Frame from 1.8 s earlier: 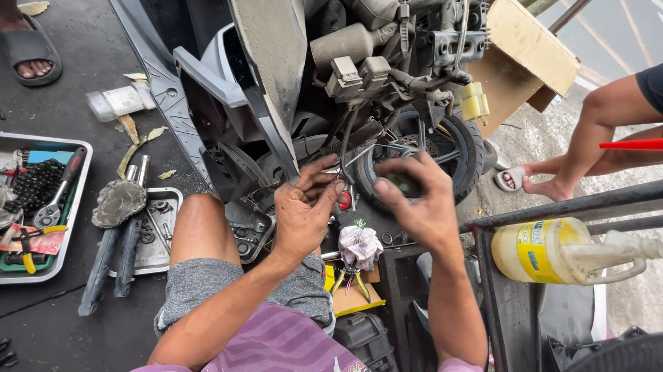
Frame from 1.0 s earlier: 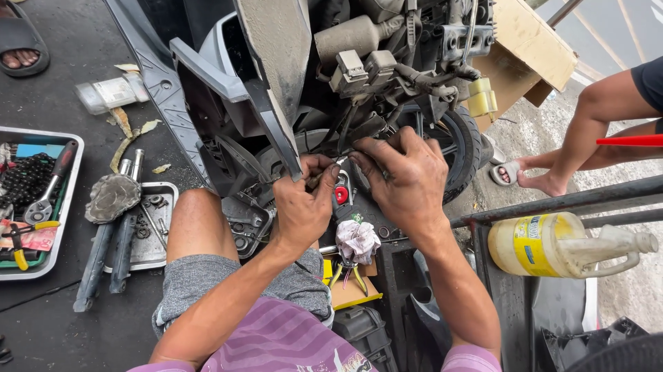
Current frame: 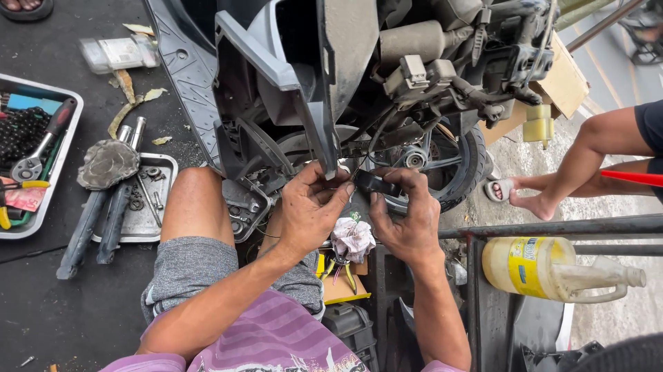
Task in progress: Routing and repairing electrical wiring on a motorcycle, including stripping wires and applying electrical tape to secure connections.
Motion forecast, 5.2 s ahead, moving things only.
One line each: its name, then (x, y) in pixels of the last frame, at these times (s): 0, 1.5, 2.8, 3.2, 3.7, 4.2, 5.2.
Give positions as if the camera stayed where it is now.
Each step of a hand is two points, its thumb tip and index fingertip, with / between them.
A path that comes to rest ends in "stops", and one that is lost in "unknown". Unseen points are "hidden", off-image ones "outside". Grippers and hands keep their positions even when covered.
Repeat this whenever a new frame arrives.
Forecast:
black electrical tape roll: (377, 184) (380, 179) (352, 175) (354, 184) (380, 203) (373, 182) (358, 178)
black sleeved wire cable: (367, 155) (370, 155) (381, 156) (391, 161) (383, 159) (379, 164) (388, 157)
left hand: (351, 185)/(345, 171) (352, 186)/(360, 164) (333, 183)/(312, 152) (347, 199)/(323, 172) (352, 201)/(349, 174) (364, 199)/(362, 199) (387, 214)/(378, 196)
right hand: (376, 192)/(390, 178) (378, 182)/(385, 170) (376, 175)/(379, 170) (388, 176)/(384, 166) (424, 181)/(375, 171) (384, 177)/(369, 170) (382, 175)/(372, 182)

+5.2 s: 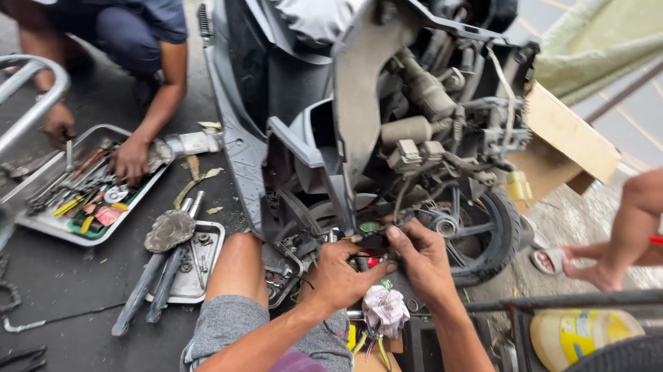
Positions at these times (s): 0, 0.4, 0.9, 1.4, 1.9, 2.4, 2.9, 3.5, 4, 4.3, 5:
black electrical tape roll: (371, 234) (371, 249) (391, 241) (371, 236) (392, 260) (396, 239) (367, 236) (369, 237) (366, 235) (372, 235) (380, 256)
left hand: (397, 265)/(388, 249) (390, 250)/(368, 244) (373, 242)/(375, 240) (386, 257)/(394, 267) (378, 252)/(359, 250) (381, 241)/(383, 246) (368, 248)/(378, 258) (381, 262)/(378, 261) (383, 261)/(382, 265) (385, 255)/(376, 254) (389, 249)/(375, 236)
right hand: (392, 230)/(384, 237) (395, 225)/(384, 229) (384, 255)/(383, 228) (389, 235)/(377, 231) (401, 231)/(380, 233) (388, 257)/(385, 227) (390, 249)/(370, 229) (381, 240)/(372, 232) (382, 234)/(374, 232) (387, 232)/(385, 229) (377, 253)/(374, 228)

